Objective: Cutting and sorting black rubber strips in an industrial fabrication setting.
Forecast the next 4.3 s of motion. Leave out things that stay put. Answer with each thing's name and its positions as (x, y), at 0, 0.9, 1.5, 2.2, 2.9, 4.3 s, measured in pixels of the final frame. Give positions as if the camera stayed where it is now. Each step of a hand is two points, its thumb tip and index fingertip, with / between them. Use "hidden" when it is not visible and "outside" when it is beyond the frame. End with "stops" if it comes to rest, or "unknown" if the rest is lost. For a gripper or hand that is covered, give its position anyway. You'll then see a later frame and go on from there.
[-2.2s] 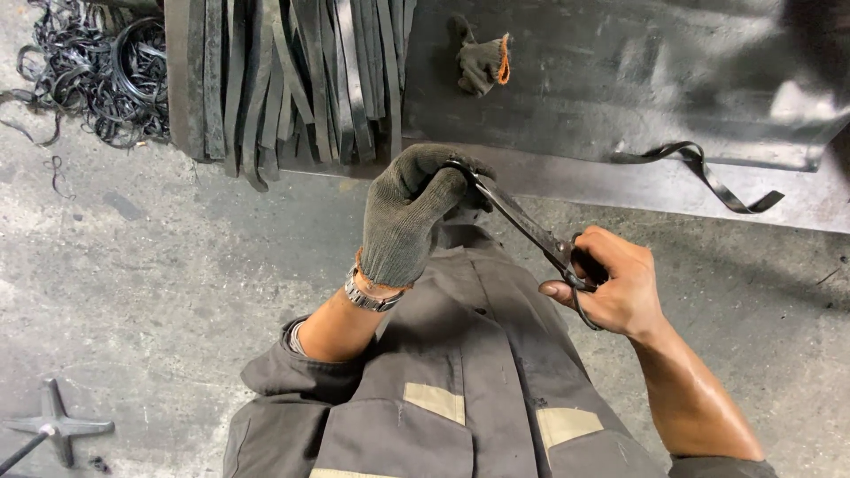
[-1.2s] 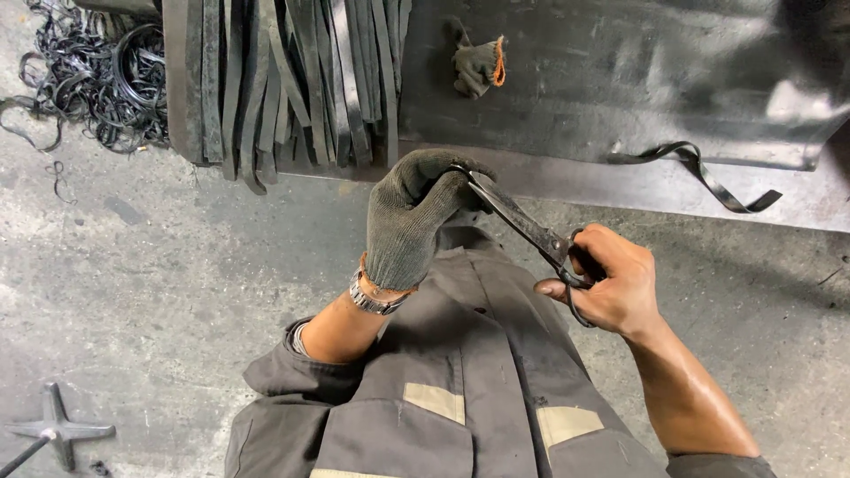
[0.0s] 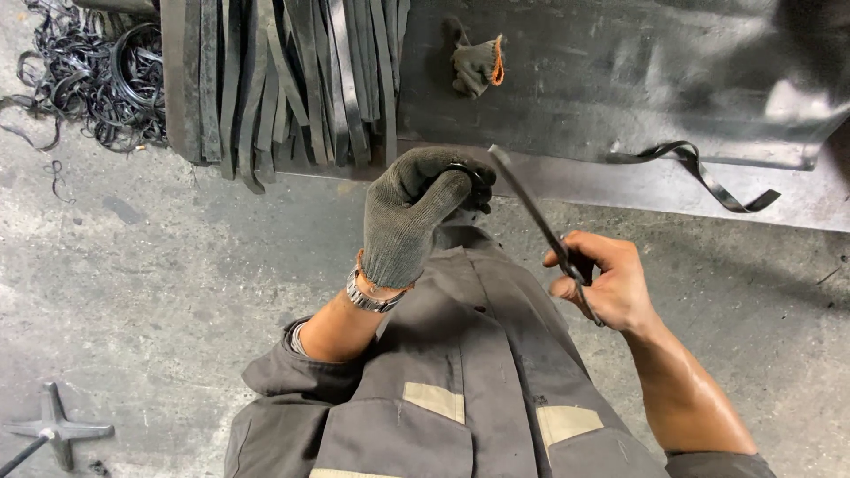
large metal scissors: (550, 236) (543, 237) (527, 235) (523, 231) (558, 130) (557, 230)
black rubber numeral 5 cutout: (467, 177) (472, 167) (468, 162) (463, 158) (482, 156) (473, 169)
left hand: (458, 180)/(462, 160) (454, 159)/(463, 144) (449, 154)/(456, 139) (445, 152)/(451, 136) (460, 150)/(475, 138) (493, 152)/(485, 138)
right hand: (545, 297)/(554, 264) (552, 297)/(544, 267) (522, 287)/(528, 257) (516, 282)/(526, 255) (508, 192)/(508, 191) (546, 272)/(561, 256)

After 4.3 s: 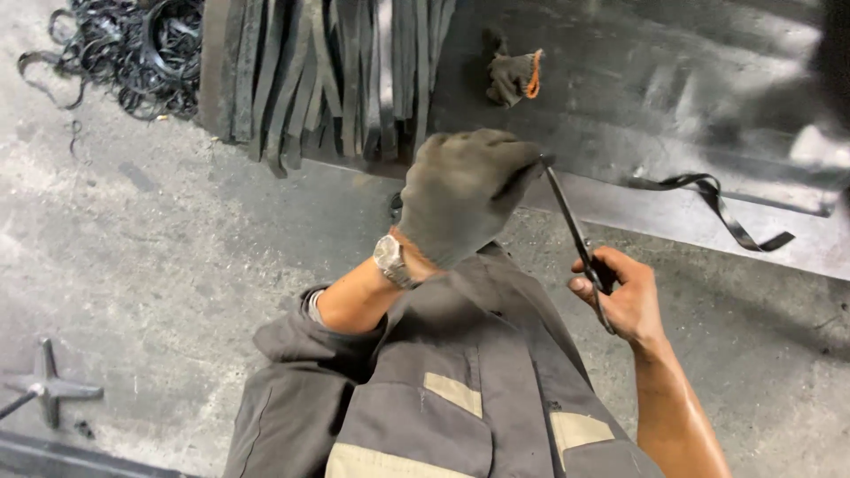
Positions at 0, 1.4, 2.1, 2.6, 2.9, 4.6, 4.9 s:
large metal scissors: (580, 246) (568, 244) (571, 240) (568, 236) (565, 225) hidden (156, 33)
black rubber numeral 5 cutout: (521, 177) (529, 159) (527, 159) (526, 158) (475, 141) (75, 212) outside
grey work glove with orange cuff: (513, 74) (513, 74) (513, 74) (513, 74) (513, 74) hidden (153, 48)
left hand: (543, 163)/(537, 148) (513, 154)/(517, 152) (511, 151)/(516, 154) (510, 155)/(516, 153) (462, 129)/(468, 121) (51, 206)/(65, 197) outside
right hand: (566, 285)/(581, 272) (554, 283)/(583, 271) (557, 282)/(594, 268) (552, 281)/(592, 265) (545, 252)/(559, 250) unknown

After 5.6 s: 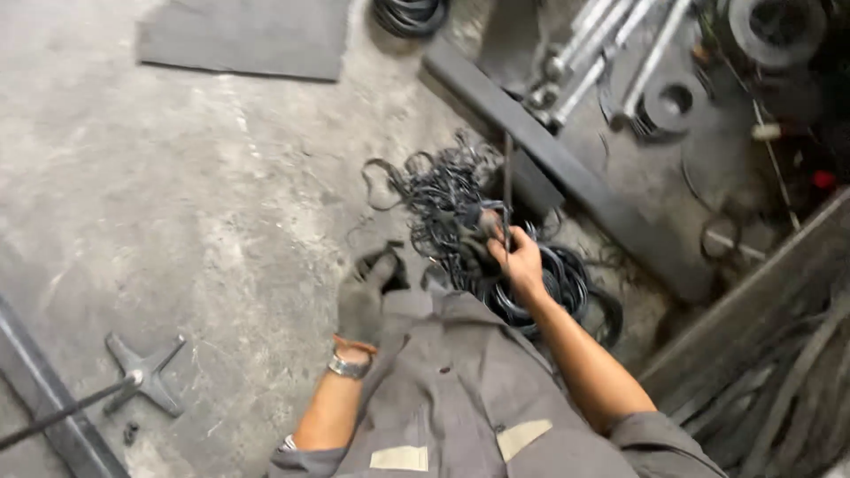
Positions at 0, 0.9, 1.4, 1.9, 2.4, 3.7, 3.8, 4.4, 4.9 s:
large metal scissors: (507, 212) outside outside outside outside outside outside outside outside
black rubber numeral 5 cutout: (394, 262) outside outside outside outside outside outside outside outside
grey work glove with orange cuff: (478, 243) outside outside outside outside outside outside outside outside
left hand: (388, 261)/(398, 262) outside outside outside outside outside outside outside outside
right hand: (490, 243)/(494, 239) outside outside outside outside outside outside outside outside

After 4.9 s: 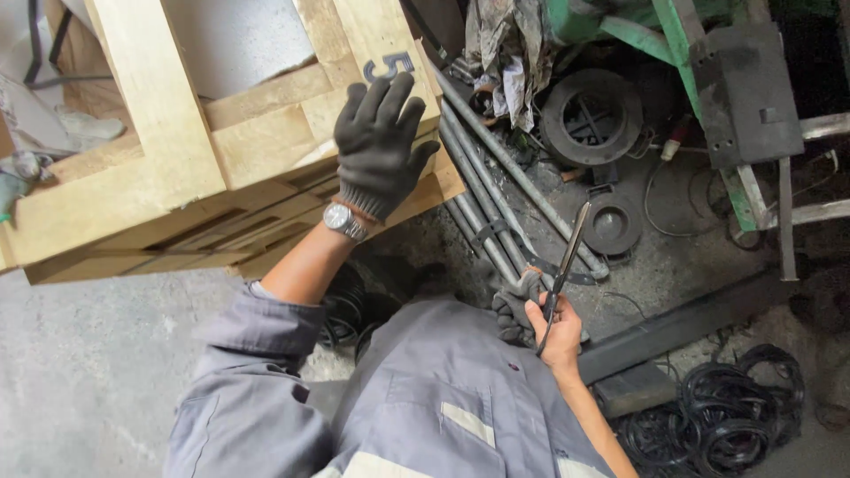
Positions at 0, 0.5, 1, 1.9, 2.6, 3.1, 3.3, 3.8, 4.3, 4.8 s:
large metal scissors: (560, 279) (569, 281) (566, 283) (566, 220) (328, 133) (338, 117) (338, 117) (338, 117) hidden hidden
grey work glove with orange cuff: (517, 309) (521, 312) (517, 313) (489, 235) (432, 260) (461, 250) (518, 249) (651, 329) (699, 372) (782, 394)
left hand: (435, 150)/(417, 99) (378, 130)/(395, 126) (380, 131)/(400, 128) (468, 216)/(473, 210) (411, 239)/(417, 236) (440, 232)/(448, 228) (494, 248)/(501, 237) (603, 277)/(599, 267) (670, 358)/(664, 363) (737, 350)/(751, 362)
right hand: (529, 304)/(538, 303) (533, 306)/(537, 303) (529, 308)/(534, 309) (536, 255)/(549, 260) (372, 142)/(355, 99) (455, 240)/(461, 212) (532, 237)/(539, 239) (697, 329)/(684, 339) (690, 396)/(695, 394) outside/(826, 426)

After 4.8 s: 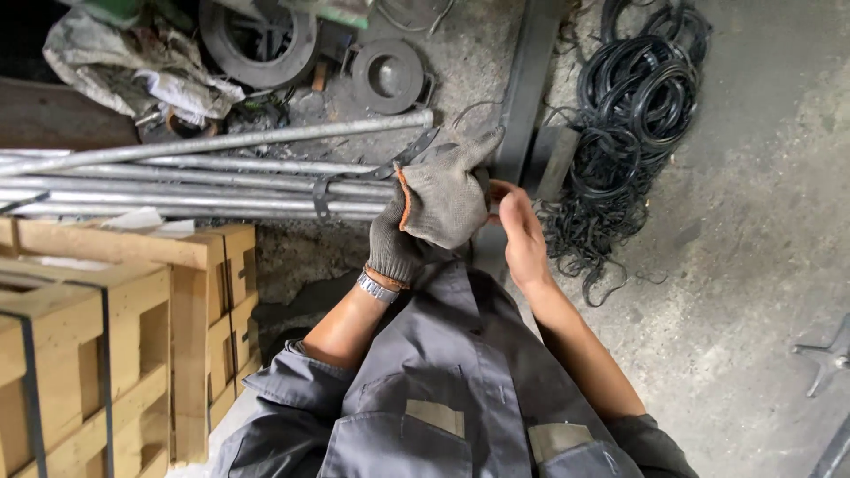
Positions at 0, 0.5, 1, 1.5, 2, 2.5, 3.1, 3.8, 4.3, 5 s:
grey work glove with orange cuff: (448, 193) (541, 28) outside outside outside outside outside outside outside outside
left hand: (398, 190)/(424, 181) (481, 50)/(502, 40) outside outside outside outside outside outside outside outside
right hand: (504, 192)/(489, 186) outside outside outside outside outside outside outside outside outside

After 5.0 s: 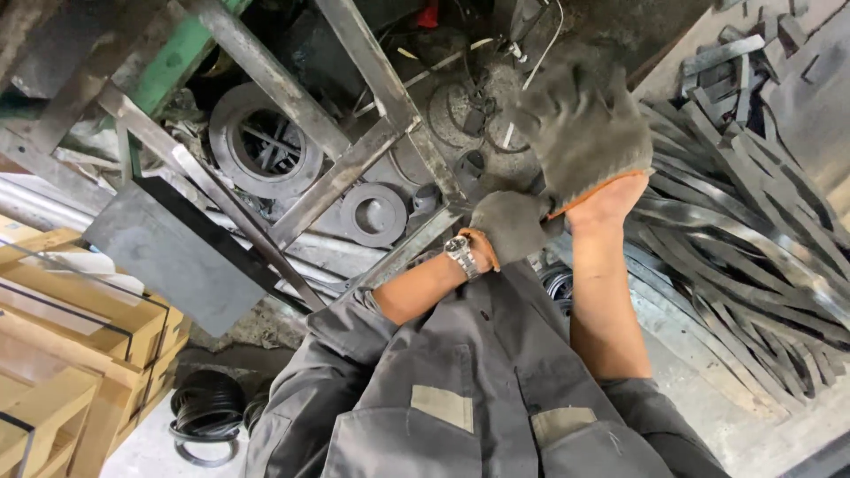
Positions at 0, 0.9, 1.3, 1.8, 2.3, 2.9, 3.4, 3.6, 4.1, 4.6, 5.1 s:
grey work glove with orange cuff: (584, 133) (560, 166) (558, 157) (600, 144) (657, 174) (557, 231) (451, 285) (414, 279) (339, 308) (336, 327) (456, 242)
left hand: (560, 224)/(540, 212) (548, 240)/(526, 242) (559, 254)/(536, 250) (550, 231)/(544, 207) (545, 214)/(534, 165) (536, 213)/(555, 182) (481, 219)/(484, 199) (424, 240)/(420, 208) (408, 224)/(397, 200) (422, 221)/(416, 200) (318, 289)/(296, 275)
right hand: (638, 108)/(596, 86) (539, 129)/(559, 103) (561, 97)/(520, 74) (558, 110)/(563, 74) (755, 89)/(668, 133) (696, 175)/(478, 121) (572, 276)/(428, 259) (398, 296)/(364, 240) (300, 359)/(259, 313) (306, 358)/(281, 349) (404, 247)/(410, 225)

